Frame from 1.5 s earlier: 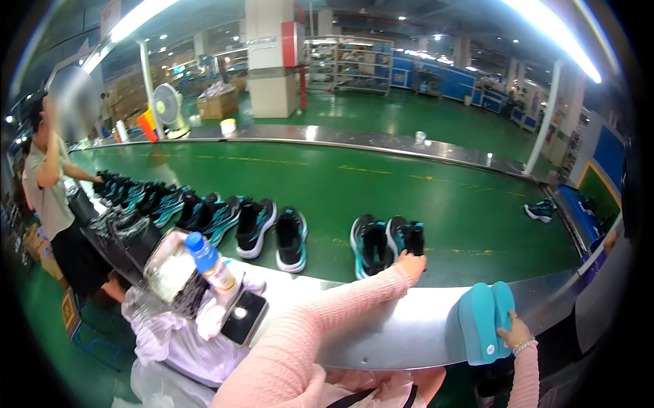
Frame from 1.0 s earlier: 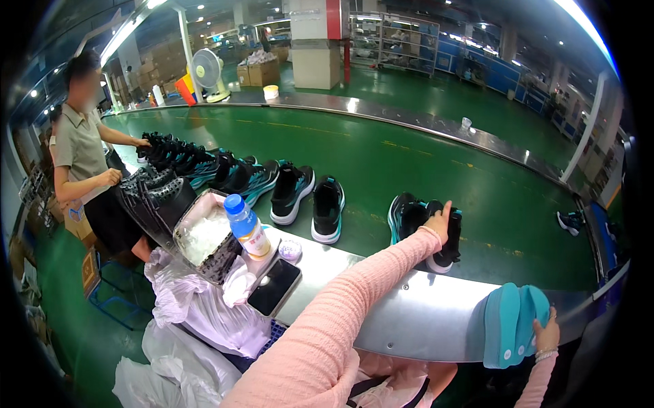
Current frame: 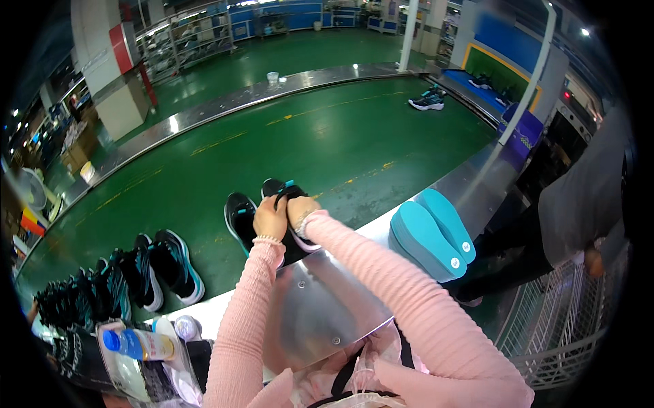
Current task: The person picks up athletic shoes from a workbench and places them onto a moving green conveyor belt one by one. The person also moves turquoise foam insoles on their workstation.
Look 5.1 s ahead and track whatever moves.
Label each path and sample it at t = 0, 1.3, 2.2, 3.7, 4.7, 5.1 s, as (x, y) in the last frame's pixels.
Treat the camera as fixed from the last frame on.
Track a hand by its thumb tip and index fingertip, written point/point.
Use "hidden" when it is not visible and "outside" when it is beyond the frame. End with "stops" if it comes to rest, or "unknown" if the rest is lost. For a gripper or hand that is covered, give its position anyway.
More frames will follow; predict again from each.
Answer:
black and teal athletic shoe: (289, 212) (279, 218) (242, 225) stops
black and teal athletic shoe: hidden (423, 134) (423, 134) (306, 199) (287, 203) (290, 198)
left hand: (284, 197)/(281, 198) (281, 225)/(278, 216) (415, 164)/(426, 148) (301, 190)/(285, 170) (284, 185)/(277, 194) (283, 185)/(279, 185)
right hand: (292, 207)/(293, 210) (426, 230)/(430, 217) (426, 262)/(426, 245) (430, 238)/(437, 216) (285, 197)/(285, 200) (287, 209)/(288, 210)

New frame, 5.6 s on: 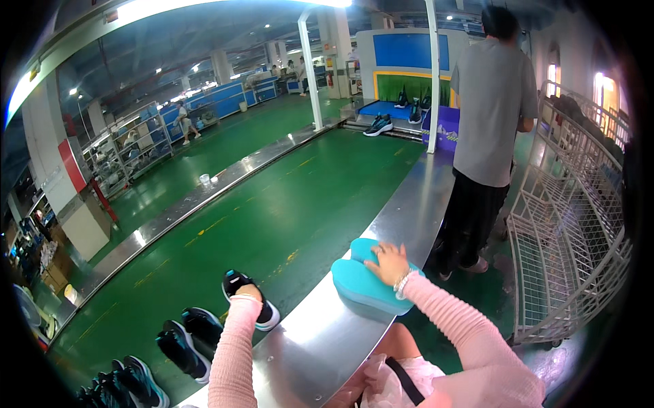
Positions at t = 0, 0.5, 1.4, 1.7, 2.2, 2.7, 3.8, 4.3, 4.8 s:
left hand: (246, 284)/(244, 284) (242, 285)/(235, 279) (249, 299)/(246, 294) (260, 312)/(232, 303) (262, 305)/(249, 300) (262, 306)/(246, 303) (276, 305)/(261, 298) (281, 308)/(265, 298) (281, 313)/(257, 300)
right hand: (369, 263)/(373, 250) (365, 265)/(370, 250) (367, 265)/(370, 250) (366, 266)/(372, 248) (372, 269)/(380, 246) (376, 269)/(383, 245) (386, 256)/(386, 244) (394, 249)/(392, 239) (373, 191)/(371, 187)

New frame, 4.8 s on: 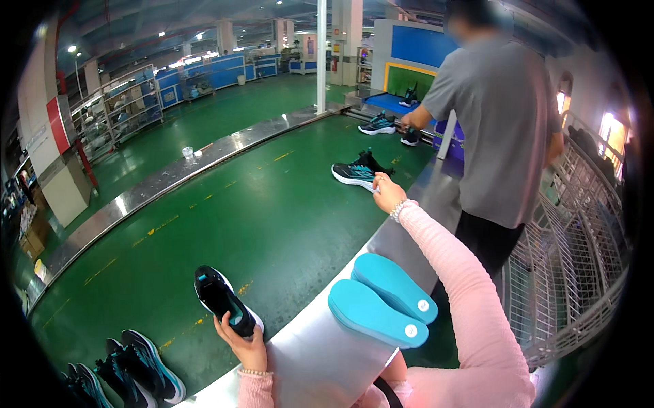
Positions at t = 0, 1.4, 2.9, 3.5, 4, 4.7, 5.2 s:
black and teal athletic shoe: (227, 302) (225, 296) (155, 358) stops
black and teal athletic shoe: (360, 172) (357, 182) (233, 317) (228, 317) (228, 314) (211, 335) (229, 309)
turquoise foam insole: (394, 287) (394, 287) (404, 251) (251, 312) hidden hidden hidden
left hand: (256, 330)/(228, 314) (259, 336)/(232, 321) (242, 298)/(216, 279) (217, 285)/(215, 290) (222, 289)/(219, 291) (219, 305)/(210, 293) (245, 312)/(242, 305)
right hand: (378, 193)/(377, 188) (367, 186)/(367, 185) (418, 266)/(418, 240) (254, 305)/(258, 306) (224, 301)/(229, 294) (301, 339)/(287, 325) (372, 324)/(367, 307)

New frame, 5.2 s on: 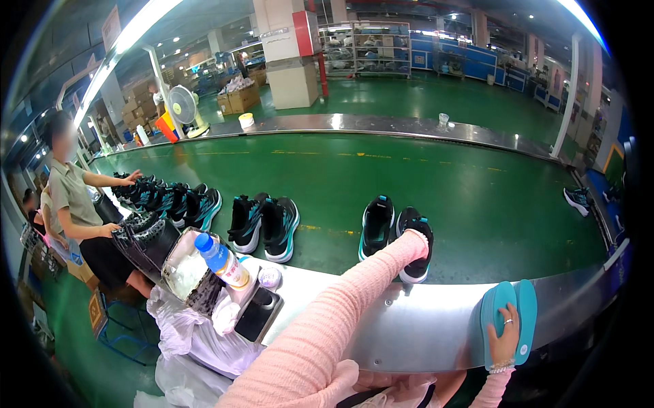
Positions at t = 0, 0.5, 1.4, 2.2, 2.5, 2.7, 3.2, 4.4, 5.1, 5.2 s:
black and teal athletic shoe: (414, 245) (404, 244) (366, 236) stops
black and teal athletic shoe: hidden hidden (492, 223) (527, 210) (537, 215) (529, 210) (534, 209) (435, 246) (426, 244) (429, 243)
turquoise foam insole: (501, 324) (501, 324) (501, 324) (501, 324) (501, 324) (501, 324) (501, 324) (495, 319) (438, 246) hidden
left hand: (417, 258)/(417, 251) (404, 255)/(407, 249) outside (460, 262)/(465, 283) (438, 234)/(470, 241) (426, 243)/(483, 216) (440, 216)/(480, 212) (427, 242)/(425, 220) (425, 215)/(414, 226) (426, 220)/(421, 223)
right hand: (492, 330)/(501, 313) (491, 328)/(500, 311) (580, 310)/(577, 303) (553, 227)/(558, 218) (546, 246)/(549, 237) (549, 240)/(554, 226) (549, 240)/(551, 239) (485, 344)/(506, 319) (448, 258)/(449, 257) (435, 250)/(437, 249)

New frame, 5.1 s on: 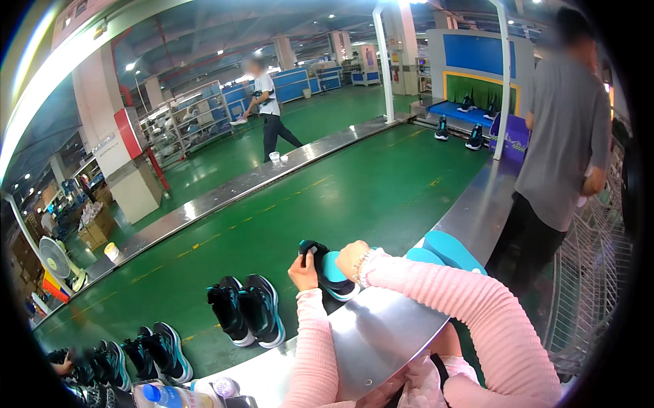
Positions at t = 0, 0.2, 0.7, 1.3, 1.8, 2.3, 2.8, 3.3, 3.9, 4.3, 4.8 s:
black and teal athletic shoe: (327, 271) (327, 270) (325, 271) (317, 273) (322, 269) (314, 280) (327, 271) (315, 278) (315, 280) (315, 276) (321, 267)
left hand: (309, 251)/(306, 264) (313, 253)/(310, 258) (314, 255)/(312, 261) (311, 262)/(301, 256) (330, 275)/(329, 273) (325, 286)/(320, 272) (338, 272)/(336, 266) (290, 255)/(286, 263) (303, 288)/(291, 283) (303, 289)/(291, 283) (316, 285)/(301, 279)
right hand: (352, 270)/(352, 268) (336, 272)/(338, 269) (324, 267)/(327, 269) (329, 281)/(325, 275) (414, 316)/(408, 319) (408, 317)/(403, 318) (414, 316)/(410, 314) (406, 321)/(403, 318) (422, 190)/(421, 186) (427, 187)/(426, 177) (437, 187)/(436, 184)

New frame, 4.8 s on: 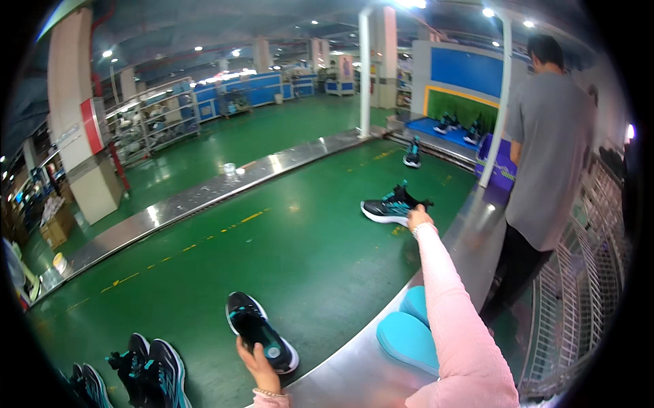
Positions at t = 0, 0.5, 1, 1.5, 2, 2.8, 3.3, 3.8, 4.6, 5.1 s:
black and teal athletic shoe: (261, 333) (245, 344) (251, 346) (278, 376) stops
black and teal athletic shoe: (394, 207) (378, 218) (270, 381) (304, 342) (299, 329) (283, 333) (285, 324) (297, 342) (281, 338) (266, 329)
turquoise foam insole: (416, 304) (416, 304) (416, 304) (419, 301) (438, 287) hidden hidden hidden hidden hidden
left hand: (257, 346)/(241, 335) (270, 350)/(250, 340) (250, 332)/(235, 325) (297, 338)/(292, 319) (278, 300)/(263, 272) (263, 294)/(249, 288) (260, 301)/(250, 296) (261, 310)/(256, 302) (251, 318)/(247, 314) (236, 310)/(228, 292)
right hand: (411, 221)/(410, 216) (396, 236)/(393, 222) (303, 363)/(289, 348) (421, 320)/(426, 293) (431, 304)/(438, 274) (275, 320)/(277, 314) (257, 325)/(258, 319) (326, 367)/(319, 362) (372, 386)/(369, 380) (378, 389)/(375, 385)

